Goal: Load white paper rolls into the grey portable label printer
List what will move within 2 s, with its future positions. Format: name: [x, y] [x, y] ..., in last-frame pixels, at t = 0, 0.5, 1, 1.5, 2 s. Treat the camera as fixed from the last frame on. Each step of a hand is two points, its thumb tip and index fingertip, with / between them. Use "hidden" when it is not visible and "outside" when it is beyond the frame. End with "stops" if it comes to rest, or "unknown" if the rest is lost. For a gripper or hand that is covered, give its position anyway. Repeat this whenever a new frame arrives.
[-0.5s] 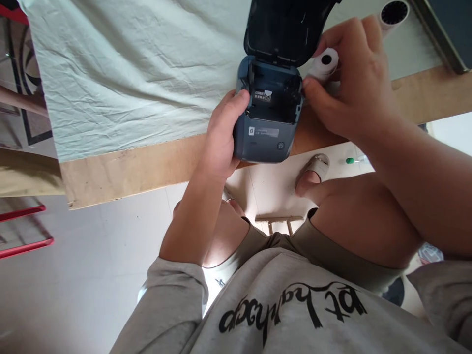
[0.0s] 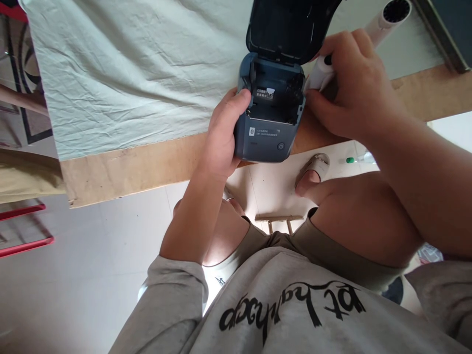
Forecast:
white paper roll with narrow core: [320, 73] [372, 30] [274, 98] [275, 112] [270, 139]
left hand: [246, 88]/[263, 95] [249, 88]/[264, 97] [256, 94]/[266, 89] [270, 123]/[265, 69] [266, 105]/[269, 89]
right hand: [320, 98]/[311, 59] [364, 69]/outside [304, 97]/[295, 86] [343, 77]/outside [297, 108]/[294, 60]

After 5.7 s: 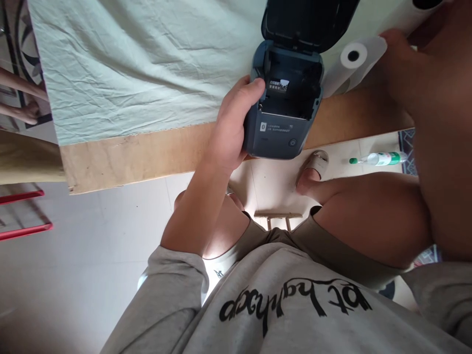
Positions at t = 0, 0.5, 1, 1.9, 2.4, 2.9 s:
white paper roll with wide core: [409, 17] [367, 35] [312, 58] [295, 101] [289, 130] [284, 121]
left hand: [262, 80]/[274, 91] [261, 80]/[272, 92] [265, 77]/[277, 82] [283, 120]/[277, 52] [276, 113]/[278, 58] [277, 86]/[275, 79]

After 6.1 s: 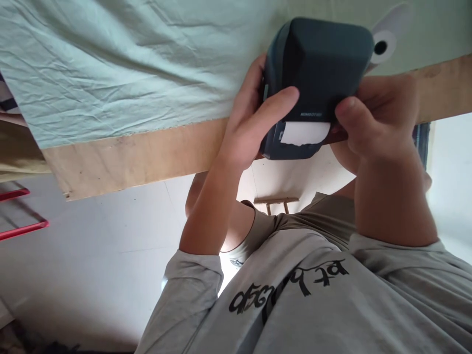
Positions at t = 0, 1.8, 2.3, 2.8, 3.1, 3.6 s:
grey portable label printer: [310, 90] [300, 92] stops
white paper roll with narrow core: [378, 49] [378, 49] [378, 49] [378, 49] [375, 48] [373, 82]
white paper roll with wide core: [305, 133] hidden hidden [406, 40] stops
left hand: [291, 75]/[301, 36] [286, 78]/[301, 71] [290, 78]/[304, 67] [286, 74]/[304, 65] [286, 74]/[308, 67] [287, 77]/[291, 63]

